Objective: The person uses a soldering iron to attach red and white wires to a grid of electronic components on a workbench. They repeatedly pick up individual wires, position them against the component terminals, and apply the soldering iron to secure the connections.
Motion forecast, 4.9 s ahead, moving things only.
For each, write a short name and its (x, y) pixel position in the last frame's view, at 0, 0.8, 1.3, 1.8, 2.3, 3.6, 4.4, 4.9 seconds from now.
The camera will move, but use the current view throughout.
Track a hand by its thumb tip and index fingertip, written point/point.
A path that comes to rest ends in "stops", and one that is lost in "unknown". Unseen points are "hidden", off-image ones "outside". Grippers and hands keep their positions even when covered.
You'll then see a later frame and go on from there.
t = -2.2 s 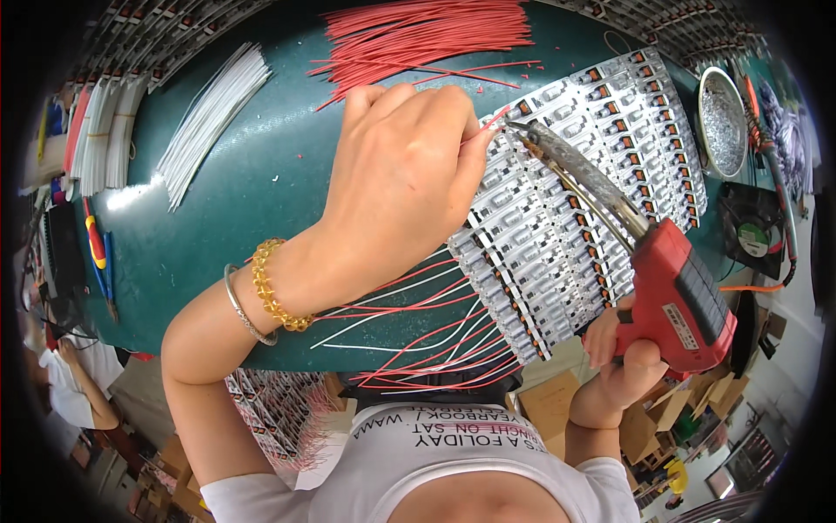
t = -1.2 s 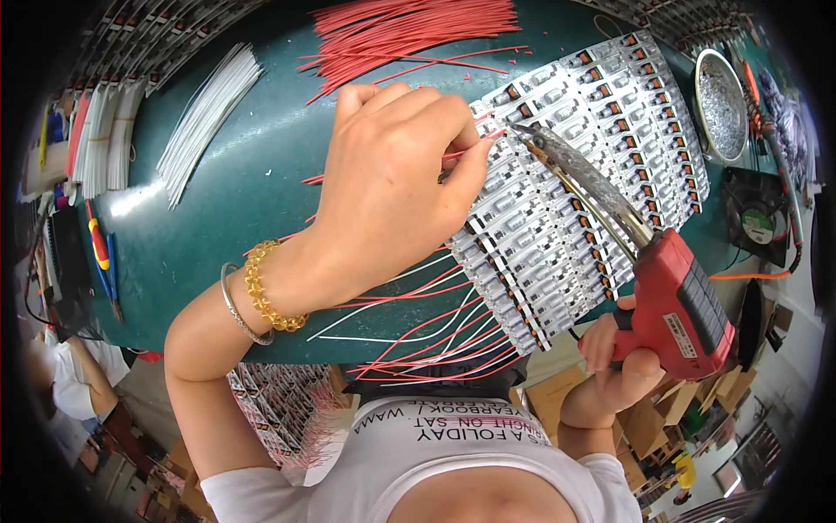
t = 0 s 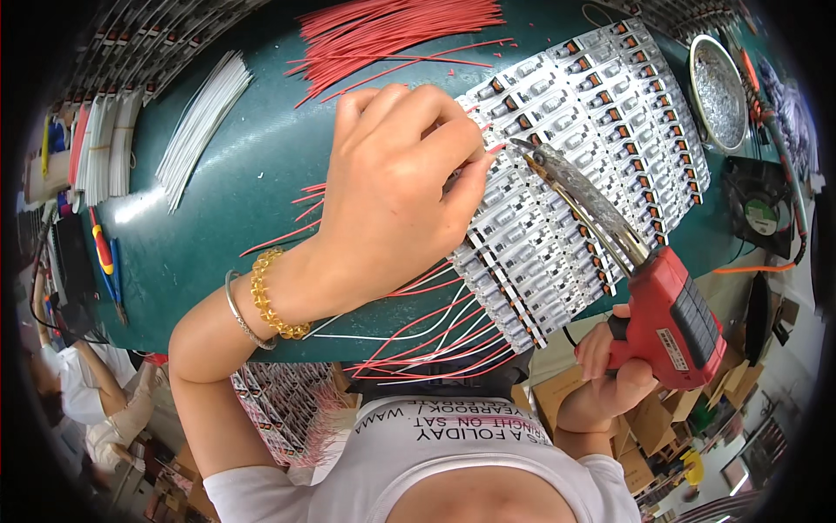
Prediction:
red soldering gun: (664, 290) (663, 300) (655, 307) (665, 313) (667, 311) (649, 324) (638, 332) (656, 332)
bunch of red wires: (455, 174) (445, 173) (462, 189) (467, 188) (422, 170) hidden hidden hidden
bunch of red wires: hidden hidden hidden hidden (449, 8) (445, 211) stops
left hand: (469, 158)/(464, 161) (465, 156)/(464, 155) (487, 172)/(484, 171) (487, 170)/(485, 171) (414, 40)/(429, 15) (476, 201)/(465, 203) (471, 201)/(468, 206) (471, 191)/(467, 195)
right hand: (643, 374)/(619, 295) (642, 381)/(619, 294) (634, 384)/(611, 308) (642, 387)/(621, 304) (648, 382)/(625, 302) (633, 403)/(605, 323) (604, 402)/(604, 330) (635, 404)/(612, 318)

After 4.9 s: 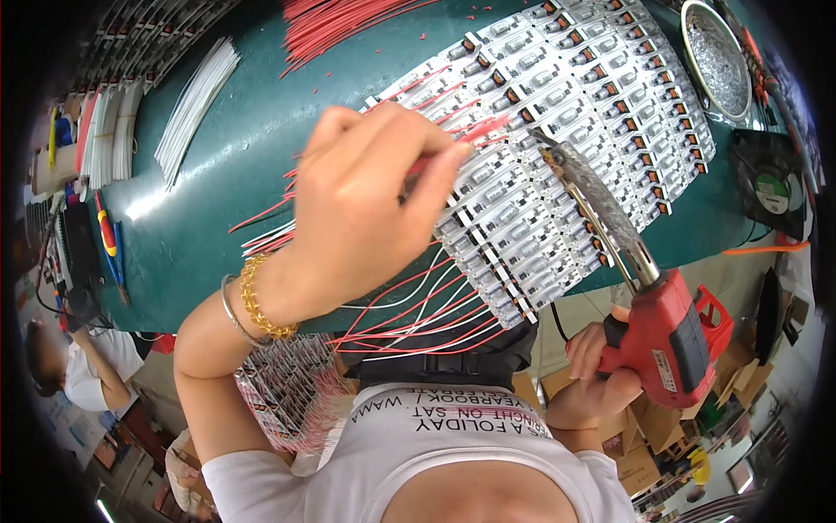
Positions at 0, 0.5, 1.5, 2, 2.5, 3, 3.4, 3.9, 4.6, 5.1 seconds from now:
red soldering gun: (661, 311) (661, 323) (670, 320) (656, 303) (653, 310) (657, 309) (672, 341) (662, 343) (661, 342) (657, 356)
bunch of red wires: (418, 166) (443, 190) (418, 152) (424, 168) (431, 169) (424, 170) (451, 212) (476, 204) (478, 202) (476, 218)
left hand: (446, 150)/(440, 152) (472, 178)/(457, 188) (455, 150)/(444, 152) (453, 153)/(441, 156) (456, 156)/(440, 161) (451, 152)/(438, 154) (476, 194)/(466, 205) (489, 186)/(481, 199) (490, 184)/(481, 197) (489, 205)/(482, 214)
right hand: (637, 391)/(614, 297) (635, 404)/(613, 307) (636, 396)/(626, 301) (629, 382)/(610, 288) (619, 383)/(610, 294) (630, 386)/(615, 290) (636, 416)/(628, 315) (633, 415)/(621, 331) (626, 411)/(619, 317) (627, 431)/(615, 331)

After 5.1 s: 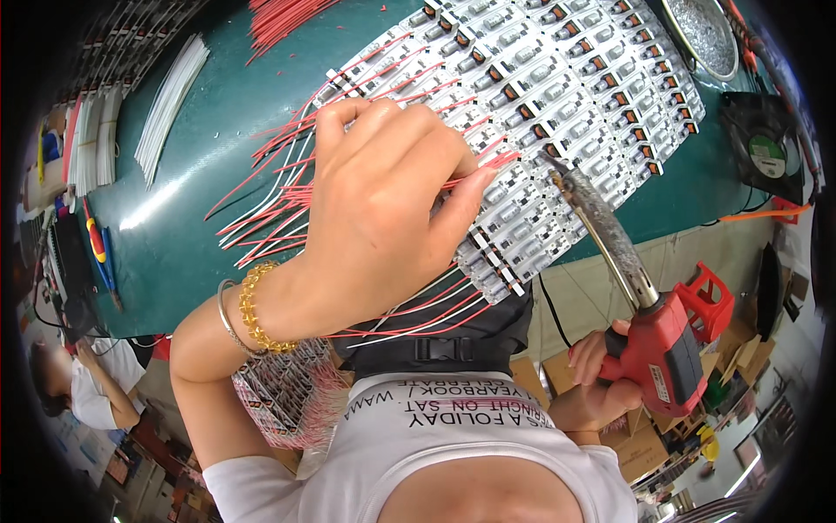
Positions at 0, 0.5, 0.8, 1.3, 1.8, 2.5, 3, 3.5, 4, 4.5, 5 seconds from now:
red soldering gun: (660, 329) (644, 330) (649, 332) (660, 343) (647, 335) (651, 340) (648, 347) (637, 345) (653, 347) (655, 355) (655, 357)
bunch of red wires: (449, 186) (451, 186) (452, 184) (474, 208) (481, 204) (483, 194) (516, 200) (514, 196) (513, 197) (530, 214) (532, 213)
left hand: (464, 173)/(454, 180) (467, 172)/(454, 180) (466, 173)/(454, 179) (494, 192)/(482, 203) (497, 187)/(483, 203) (495, 184)/(483, 196) (504, 197)/(499, 210) (498, 197)/(497, 208) (497, 195)/(497, 201) (519, 212)/(515, 226) (523, 209)/(517, 226)
right hand: (631, 412)/(613, 305) (606, 401)/(604, 319) (616, 401)/(609, 306) (629, 416)/(621, 317) (623, 405)/(603, 326) (618, 407)/(611, 314) (627, 411)/(609, 329) (605, 409)/(603, 330) (623, 413)/(615, 320) (637, 419)/(630, 332) (636, 418)/(614, 345)

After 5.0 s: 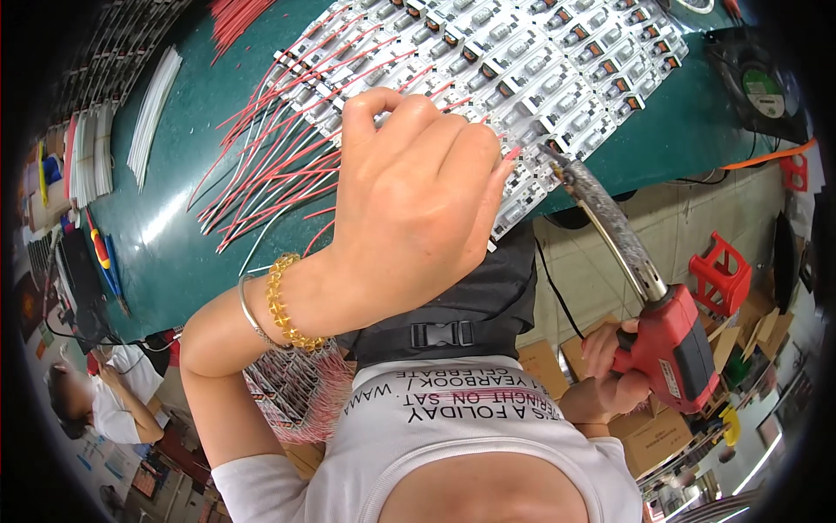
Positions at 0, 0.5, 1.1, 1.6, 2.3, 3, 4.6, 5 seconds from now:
red soldering gun: (667, 324) (668, 333) (655, 334) (661, 332) (650, 334) (703, 294) (612, 60) (626, 70)
bunch of red wires: (499, 162) (491, 193) (485, 200) (480, 200) (499, 214) hidden hidden hidden
left hand: (491, 161)/(481, 177) (501, 176)/(493, 183) (505, 181)/(494, 187) (502, 180)/(491, 184) (518, 192)/(510, 199) (495, 172)/(483, 164) (318, 29)/(307, 42) (322, 30)/(309, 47)
right hand: (650, 396)/(621, 314) (641, 404)/(630, 306) (626, 402)/(618, 319) (635, 401)/(625, 305) (629, 400)/(612, 325) (673, 360)/(655, 262) (634, 162)/(596, 128) (627, 196)/(598, 120)

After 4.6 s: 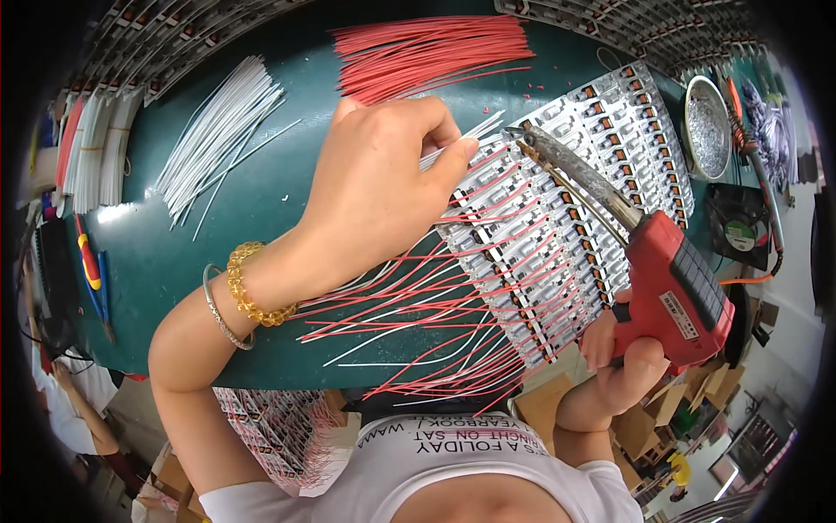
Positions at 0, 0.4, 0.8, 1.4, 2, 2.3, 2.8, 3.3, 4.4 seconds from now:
red soldering gun: (661, 259) (667, 269) (669, 285) (656, 282) (663, 287) (669, 303) (647, 301) (651, 307) (649, 324)
bunch of white wires: (432, 158) (430, 157) (414, 141) (446, 167) (447, 167) (459, 179) (467, 184) (464, 184) (486, 205)
left hand: (467, 146)/(444, 149) (468, 147)/(442, 153) (473, 139)/(457, 139) (485, 163)/(458, 167) (487, 161)/(458, 166) (491, 170)/(471, 173) (491, 177)/(474, 181) (491, 171)/(476, 175) (504, 197)/(488, 208)
right hand: (662, 340)/(629, 284) (655, 356)/(632, 279) (652, 368)/(631, 287) (649, 362)/(623, 299) (650, 369)/(625, 290) (655, 380)/(628, 300) (635, 376)/(612, 317) (636, 382)/(616, 306) (629, 397)/(614, 319)

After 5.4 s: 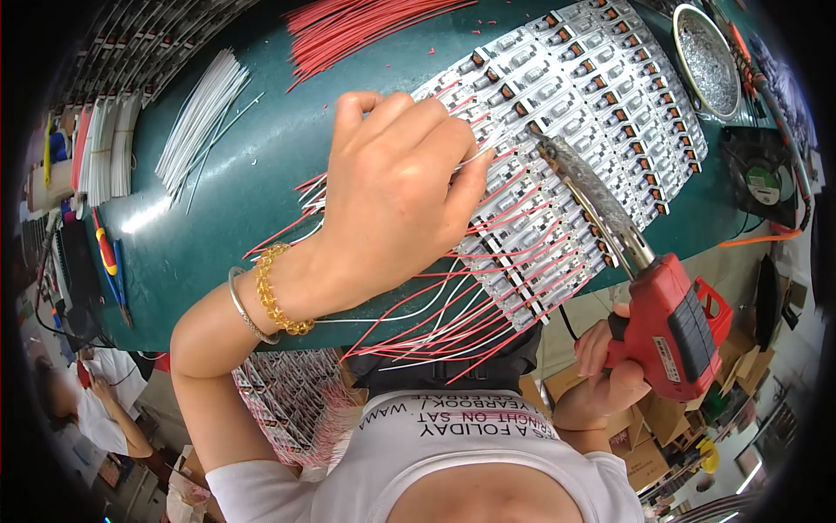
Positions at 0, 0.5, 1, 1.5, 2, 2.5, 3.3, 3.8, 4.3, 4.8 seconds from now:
red soldering gun: (661, 298) (686, 307) (673, 322) (652, 306) (653, 309) (657, 312) (645, 319) (656, 321) (663, 333) (656, 342)
bunch of white wires: (460, 166) (442, 134) (462, 169) (476, 178) (473, 175) (468, 175) (489, 184) (490, 180) (491, 192) (502, 191)
left hand: (474, 155)/(455, 166) (448, 131)/(438, 132) (489, 165)/(466, 174) (487, 170)/(470, 182) (486, 169)/(470, 177) (485, 170)/(470, 176) (498, 184)/(488, 189) (502, 186)/(489, 185) (514, 202)/(500, 194) (516, 197)/(503, 195)
right hand: (631, 379)/(620, 294) (660, 383)/(636, 289) (647, 400)/(627, 305) (633, 379)/(612, 315) (628, 385)/(613, 299) (632, 390)/(616, 297) (627, 393)/(608, 315) (633, 397)/(618, 307) (639, 406)/(625, 317) (629, 412)/(616, 327)

